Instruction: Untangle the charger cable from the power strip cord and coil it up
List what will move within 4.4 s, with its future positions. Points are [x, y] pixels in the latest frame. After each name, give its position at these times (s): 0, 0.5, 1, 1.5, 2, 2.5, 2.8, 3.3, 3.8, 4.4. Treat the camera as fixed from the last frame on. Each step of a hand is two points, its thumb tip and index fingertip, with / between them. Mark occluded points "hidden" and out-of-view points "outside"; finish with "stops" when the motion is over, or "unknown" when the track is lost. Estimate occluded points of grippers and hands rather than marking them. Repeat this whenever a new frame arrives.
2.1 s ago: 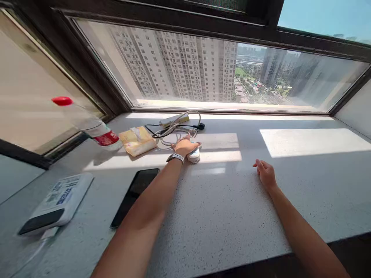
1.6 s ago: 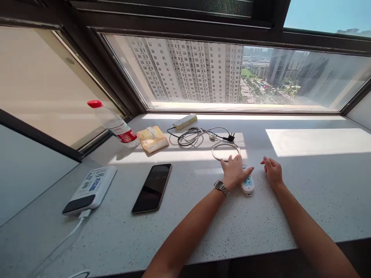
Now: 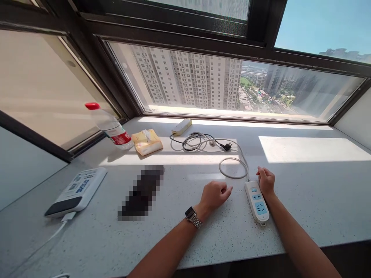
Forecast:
white power strip with grey cord: [257, 202] [257, 202] [263, 177] [263, 171] [274, 177] [276, 182] [285, 181] [281, 181] [260, 167] [259, 165]
cream charger with black cable: [182, 127] [182, 129] [185, 142] [190, 154] [192, 153] [193, 159] [202, 169] [199, 169] [189, 145] [190, 149]
left hand: [231, 187]/[220, 195] [206, 153]/[198, 144] [220, 172]/[218, 167] [227, 183]/[229, 183] [226, 183]/[230, 177] [225, 179]/[223, 167] [236, 195]/[231, 190] [238, 192]/[241, 173] [218, 157]/[220, 154] [218, 163]/[217, 163]
right hand: [259, 167]/[259, 177] [256, 168]/[256, 175] [264, 180]/[264, 170] [265, 173]/[264, 166] [250, 176]/[250, 182] [256, 171]/[252, 180] [270, 168]/[266, 179] [242, 177]/[240, 183] [257, 169]/[257, 173] [254, 170]/[266, 157]

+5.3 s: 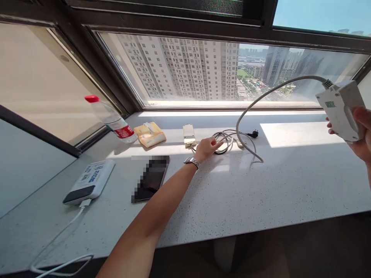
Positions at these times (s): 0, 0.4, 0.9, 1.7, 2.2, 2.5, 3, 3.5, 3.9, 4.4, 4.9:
white power strip with grey cord: [343, 110] [327, 134] [293, 164] [295, 166] [300, 166] [283, 166] [297, 165] [301, 165] [301, 165] [289, 164] [306, 166]
cream charger with black cable: [190, 136] [189, 137] [188, 136] [188, 137] [187, 135] [185, 132] [185, 131] [191, 133] [191, 134] [192, 139] [214, 135]
left hand: [223, 142]/[216, 147] [214, 151]/[215, 150] [215, 152]/[213, 153] [212, 149]/[211, 149] [207, 138]/[207, 140] [204, 129]/[201, 136] [203, 126]/[201, 137] [232, 150]/[234, 147] [235, 150]/[235, 150] [229, 130]/[226, 131] [198, 106]/[192, 115]
right hand: [348, 108]/[329, 108] [325, 132]/[325, 135] [290, 168]/[295, 161] [228, 149]/[225, 146] [230, 139]/[231, 134] [245, 123]/[246, 121] [283, 95]/[284, 104] [263, 130]/[265, 137] [264, 157]/[262, 145] [244, 133]/[246, 128] [244, 137]/[242, 138]

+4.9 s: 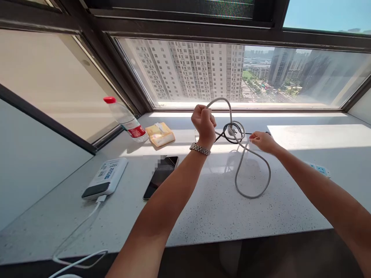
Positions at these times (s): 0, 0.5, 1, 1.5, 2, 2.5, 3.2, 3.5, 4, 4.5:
white power strip with grey cord: [319, 170] [321, 171] [303, 170] [311, 171] [324, 172] [319, 170] [316, 171] [316, 171] [317, 171] [319, 173]
cream charger with black cable: [223, 135] [200, 136] [204, 142] [205, 142] [203, 140] [204, 142] [205, 146] stops
left hand: [210, 107]/[204, 116] [219, 122]/[216, 134] [251, 152]/[245, 152] [237, 142]/[230, 149] [225, 129]/[228, 135] [231, 129]/[230, 135] [226, 131]/[220, 141] [225, 138]/[221, 147] [224, 144]/[223, 151] [228, 147]/[219, 157]
right hand: [253, 139]/[251, 139] [241, 140]/[246, 140] [244, 114]/[254, 114] [268, 123]/[273, 130] [255, 133]/[258, 139] [239, 138]/[237, 139] [240, 142]/[240, 140] [242, 139]/[239, 139] [251, 146]/[246, 146] [254, 146]/[249, 153]

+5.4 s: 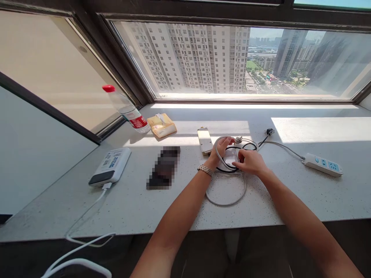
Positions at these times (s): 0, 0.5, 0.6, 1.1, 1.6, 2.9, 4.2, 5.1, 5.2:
white power strip with grey cord: [322, 164] [325, 165] [325, 165] [327, 165] [330, 166] [334, 169] [342, 171] stops
cream charger with black cable: [205, 141] [202, 132] [203, 132] [205, 139] [207, 141] [201, 128] [203, 130] [207, 137] [207, 136]
left hand: [231, 137]/[235, 141] [206, 129]/[215, 129] [211, 129]/[215, 133] [237, 145]/[225, 154] [248, 162]/[248, 154] [211, 126]/[213, 135] [219, 129]/[216, 140] [211, 129]/[201, 140] [212, 130]/[202, 140]
right hand: [234, 161]/[242, 161] [255, 143]/[259, 147] [258, 142]/[262, 146] [261, 143]/[263, 146] [260, 142]/[261, 145] [264, 138]/[269, 141] [244, 146]/[249, 150] [273, 140]/[272, 144] [271, 141]/[267, 141]

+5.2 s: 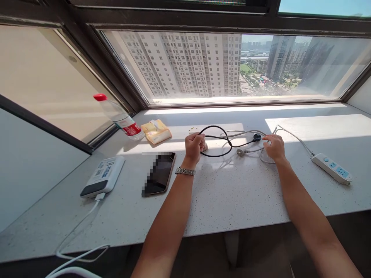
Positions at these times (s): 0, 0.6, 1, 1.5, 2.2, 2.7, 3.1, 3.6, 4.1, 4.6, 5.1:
white power strip with grey cord: [332, 168] [333, 168] [334, 169] [335, 169] [336, 168] [335, 166] [334, 166] [336, 168] [343, 174] [336, 170] [337, 171]
cream charger with black cable: [201, 141] [204, 140] [200, 142] [196, 137] [191, 130] [194, 131] [186, 117] [178, 122] stops
left hand: [206, 135]/[197, 146] [208, 136]/[201, 146] [195, 131]/[190, 142] [218, 134]/[211, 146] [203, 108]/[200, 121] [172, 105]/[180, 114] [202, 119]/[193, 118] [220, 150]/[216, 154] [226, 157]/[234, 157] [212, 142]/[210, 156] [136, 81]/[161, 82]
right hand: [265, 143]/[261, 142] [242, 141]/[242, 146] [307, 133]/[296, 135] [228, 153]/[232, 149] [249, 225]/[255, 222] [274, 191]/[273, 193] [270, 192]/[269, 194] [261, 201]/[259, 196] [287, 133]/[279, 136] [277, 119]/[282, 129] [256, 160]/[260, 163]

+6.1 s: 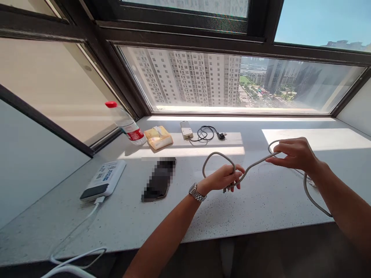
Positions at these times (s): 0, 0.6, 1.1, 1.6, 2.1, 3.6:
white power strip with grey cord: [311, 181] [331, 183] [326, 179] [321, 176] [318, 179] [252, 136]
left hand: [243, 172]/[244, 176] [253, 169]/[248, 181] [131, 104]/[146, 111] [183, 105]/[186, 123] [214, 125]/[218, 120] [174, 112]/[177, 122]
right hand: [267, 160]/[279, 157] [249, 142]/[250, 145] [241, 163]/[249, 167] [251, 128]/[249, 144] [242, 158]/[245, 162] [286, 132]/[288, 138]

